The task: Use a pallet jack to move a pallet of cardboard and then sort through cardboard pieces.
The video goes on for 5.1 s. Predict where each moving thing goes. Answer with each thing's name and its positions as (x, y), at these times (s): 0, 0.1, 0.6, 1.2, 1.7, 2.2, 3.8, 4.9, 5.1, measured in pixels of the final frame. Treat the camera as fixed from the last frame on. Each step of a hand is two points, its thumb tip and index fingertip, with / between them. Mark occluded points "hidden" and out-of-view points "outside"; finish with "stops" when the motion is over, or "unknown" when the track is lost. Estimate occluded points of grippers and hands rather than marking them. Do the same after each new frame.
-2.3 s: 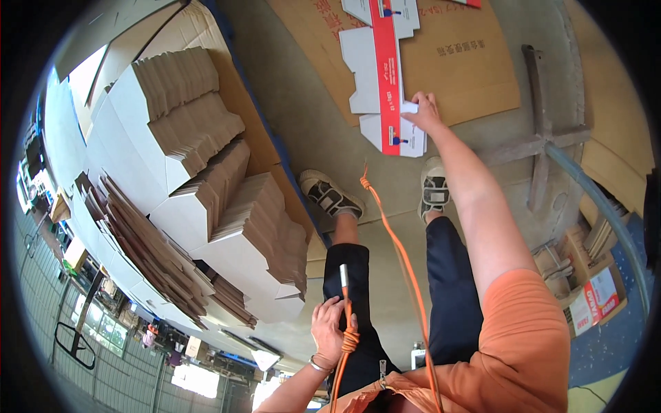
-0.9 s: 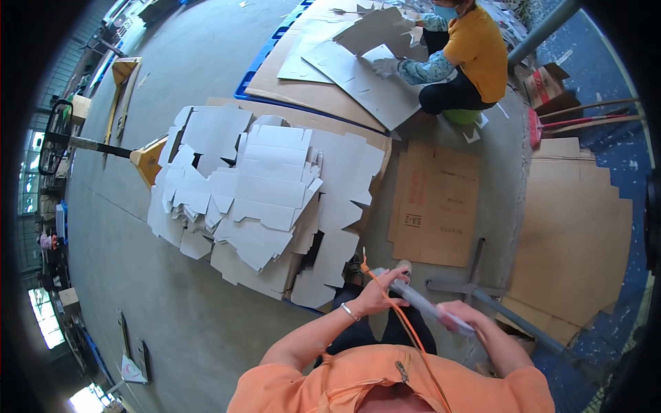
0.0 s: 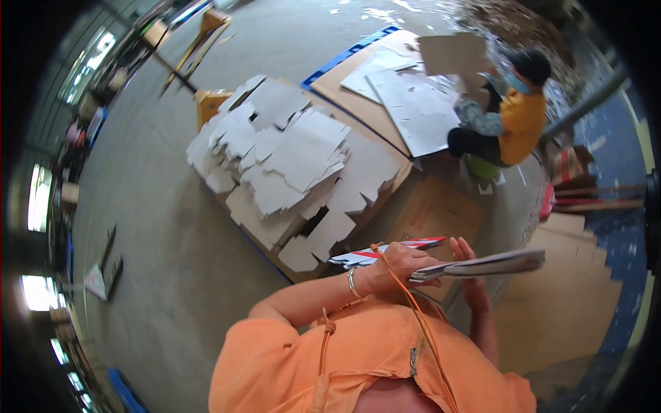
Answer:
bundle of red-and-white cardboard box blanks: (470, 265) (473, 266) (453, 168) (369, 135) (251, 107) (321, 173) (309, 157) (315, 159) (315, 159)
left hand: (436, 285)/(439, 268) (436, 285)/(437, 270) (396, 251)/(397, 217) (346, 209)/(345, 179) (302, 165)/(304, 156) (292, 193)/(293, 196) (283, 181)/(285, 183) (283, 185)/(273, 174) (283, 183)/(275, 173)
right hand: (477, 266)/(460, 240) (462, 258)/(449, 233) (455, 199)/(453, 181) (468, 47)/(416, 47) (201, 22)/(219, 29) (366, 173)/(384, 172) (358, 134)/(363, 140) (366, 215)/(366, 217) (392, 264)/(399, 266)

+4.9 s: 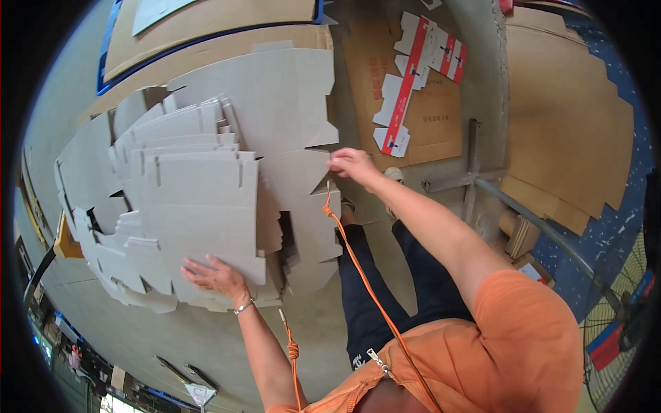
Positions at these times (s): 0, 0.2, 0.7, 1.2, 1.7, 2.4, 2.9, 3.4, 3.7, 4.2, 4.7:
bundle of red-and-white cardboard box blanks: (411, 74) (411, 74) (404, 104) (400, 110) (425, 91) (498, 284) (489, 175) (91, 301) (195, 212) stops
left hand: (210, 258)/(185, 262) (206, 256)/(185, 258) (194, 269)/(179, 266) (193, 268)/(173, 267) (200, 257)/(178, 260) (427, 284)/(441, 250) (415, 303)/(419, 292) outside/(165, 407) (183, 304)/(162, 317) (285, 260)/(267, 249) (269, 277)/(263, 267)
right hand: (335, 160)/(334, 159) (397, 166)/(403, 159) (394, 146)/(407, 125) (394, 148)/(399, 138) (431, 150)/(429, 137) (537, 307)/(523, 295) unknown

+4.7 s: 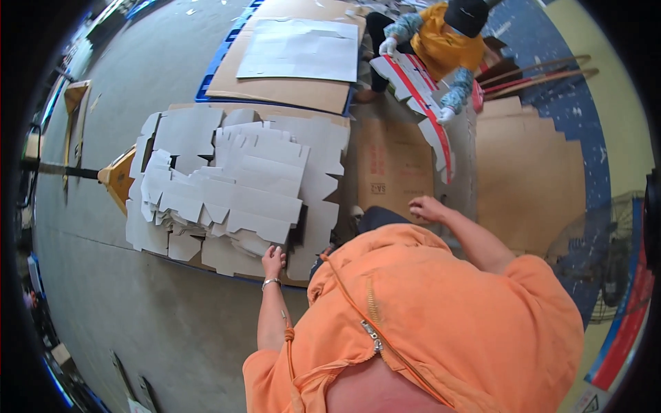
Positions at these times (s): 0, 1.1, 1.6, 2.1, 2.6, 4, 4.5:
left hand: (280, 248)/(276, 245) (298, 243)/(293, 240) (289, 253)/(286, 250) (283, 260)/(279, 256) (283, 260)/(279, 257) (283, 247)/(278, 244) (283, 243)/(276, 239)
right hand: (411, 210)/(410, 206) (427, 217)/(426, 218) (409, 206)/(408, 205) (397, 202)/(396, 202) (394, 212)/(394, 209) (387, 191)/(386, 189) (389, 199)/(387, 198)

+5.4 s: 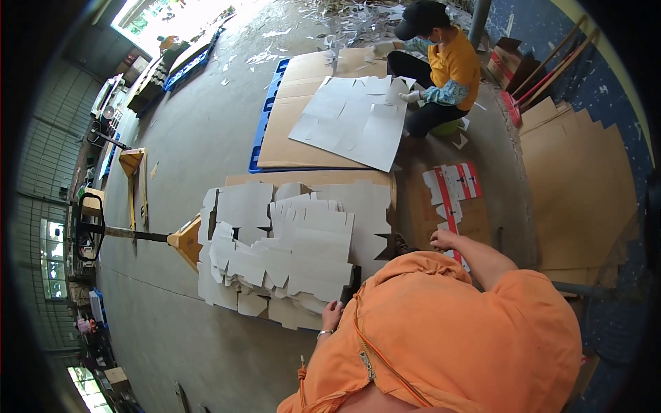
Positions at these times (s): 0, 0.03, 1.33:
right hand: (431, 245)/(431, 245) (432, 246)/(432, 246) (435, 260)/(433, 259)

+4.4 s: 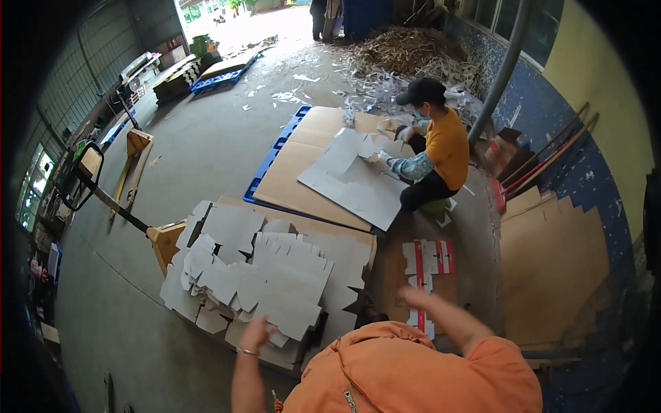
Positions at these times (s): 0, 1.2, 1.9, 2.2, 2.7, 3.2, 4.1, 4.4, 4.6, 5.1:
left hand: (275, 330)/(266, 318) (303, 377)/(298, 375) (307, 369)/(302, 365) (304, 376)/(300, 372) (310, 363)/(306, 358) (310, 365)/(306, 361) (335, 337)/(332, 332) (337, 337)/(335, 334) (335, 335)/(333, 333) (349, 342)/(347, 341)
right hand: (404, 303)/(400, 297) (422, 343)/(423, 339) (407, 329)/(406, 325) (412, 334)/(413, 331) (405, 330)/(405, 325) (417, 332)/(417, 329) (434, 347)/(433, 345) (435, 339)/(434, 338) (428, 343)/(428, 341) (427, 326)/(427, 325)

